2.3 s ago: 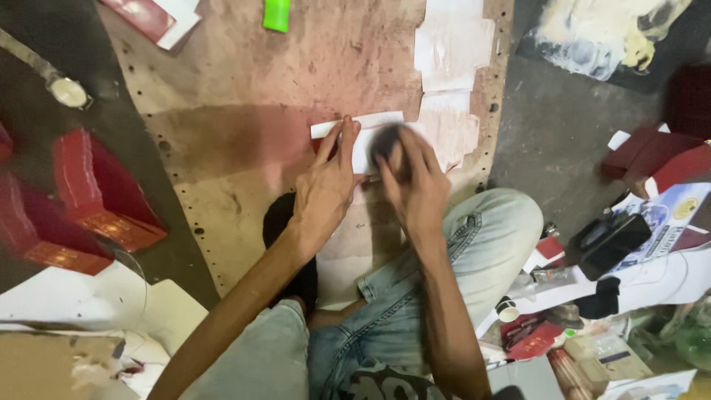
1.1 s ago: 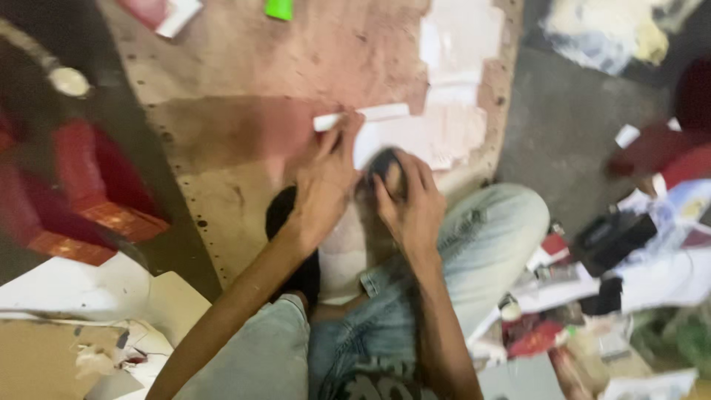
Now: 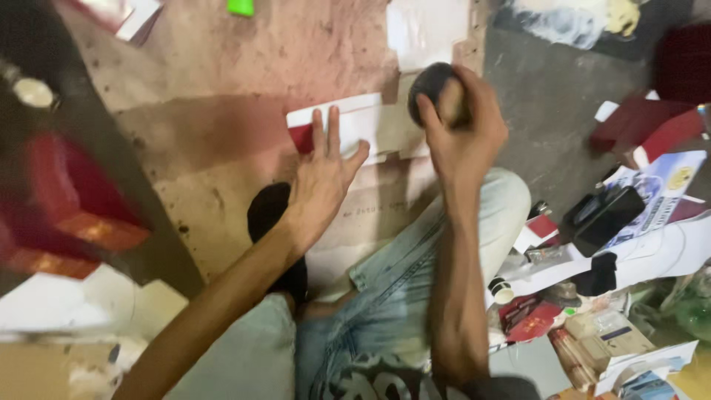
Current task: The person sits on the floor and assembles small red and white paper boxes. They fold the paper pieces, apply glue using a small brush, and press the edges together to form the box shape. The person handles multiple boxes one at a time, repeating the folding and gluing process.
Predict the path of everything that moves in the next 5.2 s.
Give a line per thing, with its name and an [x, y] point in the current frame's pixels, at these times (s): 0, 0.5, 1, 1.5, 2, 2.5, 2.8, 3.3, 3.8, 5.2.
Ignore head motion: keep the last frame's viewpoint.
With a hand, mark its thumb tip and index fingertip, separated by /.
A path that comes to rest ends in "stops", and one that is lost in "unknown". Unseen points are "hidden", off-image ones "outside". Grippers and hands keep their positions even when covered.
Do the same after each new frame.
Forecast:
round black weight with wooden handle: [440, 97] [417, 134] [386, 150] [556, 33] [542, 19] stops
stack of red and white paper box blanks: [336, 128] [339, 129] [338, 128] [341, 134] [350, 136] [355, 139] [301, 198] [297, 169] [261, 161] [289, 190]
left hand: [331, 165]/[367, 135] [333, 162]/[363, 132] [340, 166]/[324, 97] [353, 170]/[349, 137] [340, 142]/[359, 88] [330, 148]/[341, 114] [306, 201]/[308, 171] [273, 208]/[266, 181] [263, 199]/[258, 176] [272, 193]/[265, 184]
right hand: [412, 120]/[441, 95] [393, 123]/[428, 102] [367, 146]/[399, 122] [535, 28]/[582, 11] [386, 160]/[393, 113] [368, 183]/[408, 149] [336, 201]/[342, 175] [299, 189]/[310, 183] [321, 189]/[321, 176] [315, 184]/[310, 171]

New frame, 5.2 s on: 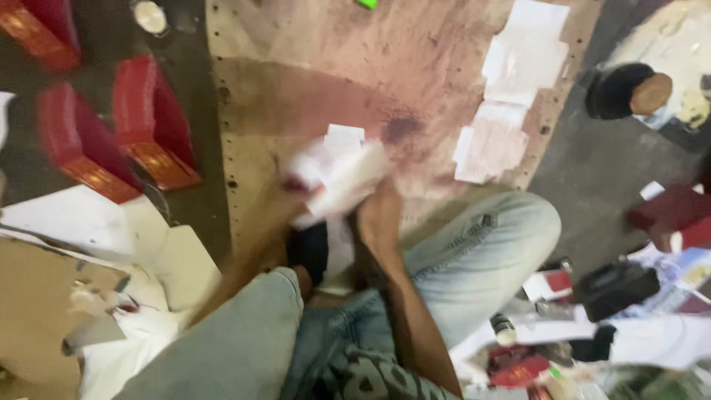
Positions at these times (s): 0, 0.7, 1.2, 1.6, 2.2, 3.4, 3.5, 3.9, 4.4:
stack of red and white paper box blanks: [333, 180] [331, 186] [298, 153] [315, 153] [291, 134] [308, 145] [325, 187] [312, 156] [303, 154]
single red and white paper box blank: hidden hidden [362, 168] [382, 183] [340, 172] hidden hidden hidden hidden
left hand: [318, 178]/[312, 168] [312, 182]/[308, 166] [287, 166]/[278, 137] [287, 164]/[276, 135] [286, 173]/[285, 144] [311, 175]/[301, 150] [311, 176]/[301, 150] [300, 173]/[292, 150] [289, 169]/[279, 145]
right hand: [366, 182]/[362, 168] [365, 183]/[367, 172] [366, 179]/[382, 162] [401, 179]/[386, 176] [352, 187]/[358, 171] [354, 179]/[359, 167] [362, 185]/[363, 173] [355, 191]/[355, 177] [374, 274]/[368, 254]

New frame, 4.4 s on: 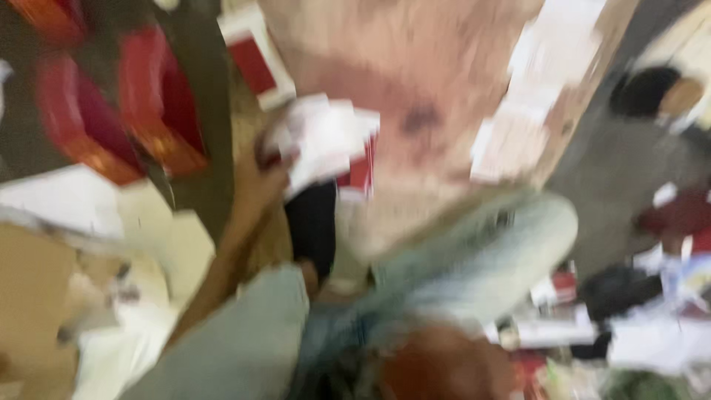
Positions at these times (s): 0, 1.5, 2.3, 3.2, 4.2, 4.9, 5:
stack of red and white paper box blanks: [314, 142] [328, 143] [342, 164] [338, 167] [337, 160] [335, 159] [313, 131]
left hand: [301, 157]/[290, 131] [316, 160]/[309, 135] [331, 178]/[326, 152] [326, 161]/[315, 139] [313, 158]/[304, 145] [324, 176]/[313, 153] [322, 181]/[312, 159]
right hand: [385, 268]/[380, 247] [378, 173]/[379, 161] [385, 168]/[381, 153] [364, 167]/[365, 152] stops

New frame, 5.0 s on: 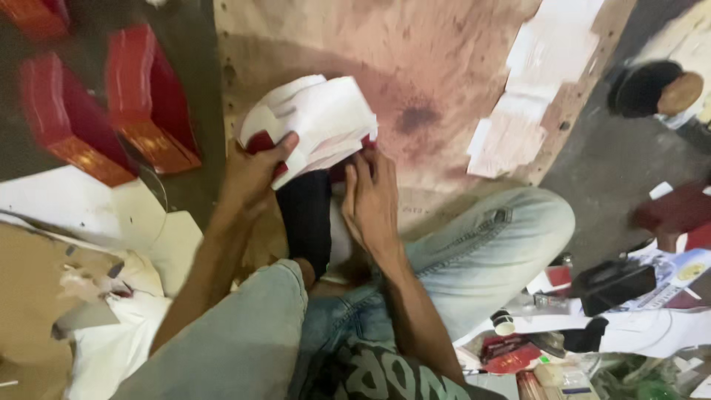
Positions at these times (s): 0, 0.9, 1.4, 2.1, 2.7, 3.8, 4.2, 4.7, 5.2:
stack of red and white paper box blanks: [308, 128] [318, 138] [306, 135] [325, 149] [319, 145] [317, 140] [325, 167] [328, 162] [317, 158]
left hand: [318, 178]/[307, 156] [306, 154]/[294, 134] [285, 148]/[270, 126] [310, 160]/[294, 135] [304, 156]/[289, 136] [310, 159]/[285, 131] [315, 164]/[299, 141] stops
right hand: [362, 167]/[364, 149] [359, 175]/[363, 149] [403, 243]/[404, 225] [363, 175]/[365, 157] [364, 181]/[363, 158] [359, 177]/[359, 158] [360, 173]/[361, 153] [362, 177]/[367, 153] [356, 177]/[360, 152]

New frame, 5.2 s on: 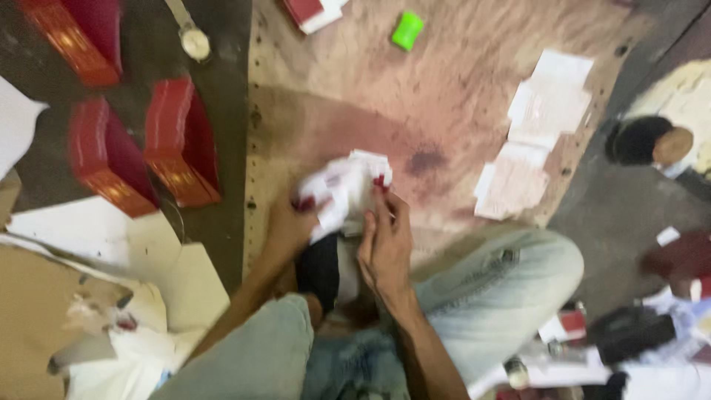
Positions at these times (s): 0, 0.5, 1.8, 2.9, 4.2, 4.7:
stack of red and white paper box blanks: [330, 197] [332, 185] [318, 183] [312, 173] [330, 201] [329, 201]
left hand: [326, 202]/[312, 180] [327, 209]/[315, 179] [302, 191]/[290, 173] [318, 196]/[307, 178] [315, 196]/[303, 172] [325, 207]/[310, 179]
right hand: [368, 215]/[372, 192] [368, 218]/[371, 197] [360, 237]/[366, 214] [361, 222]/[364, 200] stops

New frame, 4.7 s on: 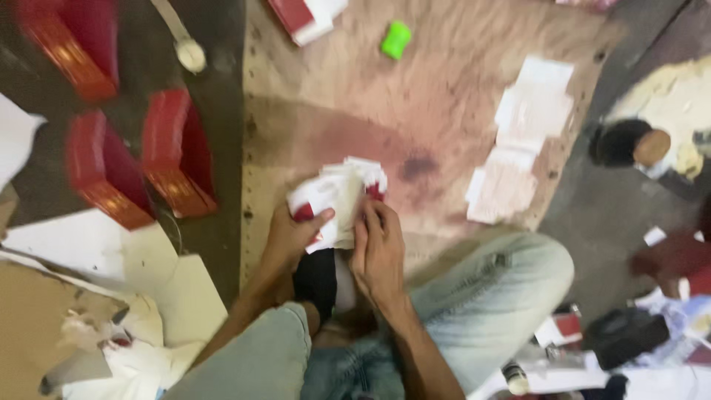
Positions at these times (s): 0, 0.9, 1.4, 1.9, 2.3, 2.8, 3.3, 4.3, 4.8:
stack of red and white paper box blanks: [327, 208] [314, 182] [314, 183] [293, 170] [324, 191] [334, 201] [332, 206] [337, 201] [337, 197]
left hand: [323, 214]/[307, 187] [315, 194]/[305, 179] [316, 194]/[305, 177] [312, 189]/[298, 171] [311, 193]/[296, 172] [323, 197]/[307, 177] [325, 194]/[306, 174] [328, 188]/[313, 182] [330, 189]/[314, 172]
right hand: [355, 224]/[361, 205] [352, 226]/[362, 203] [351, 227]/[361, 206] [351, 229]/[363, 202] [386, 280]/[380, 250] [362, 228]/[367, 205] [363, 227]/[367, 207] [359, 224]/[365, 202] [360, 227]/[367, 199]

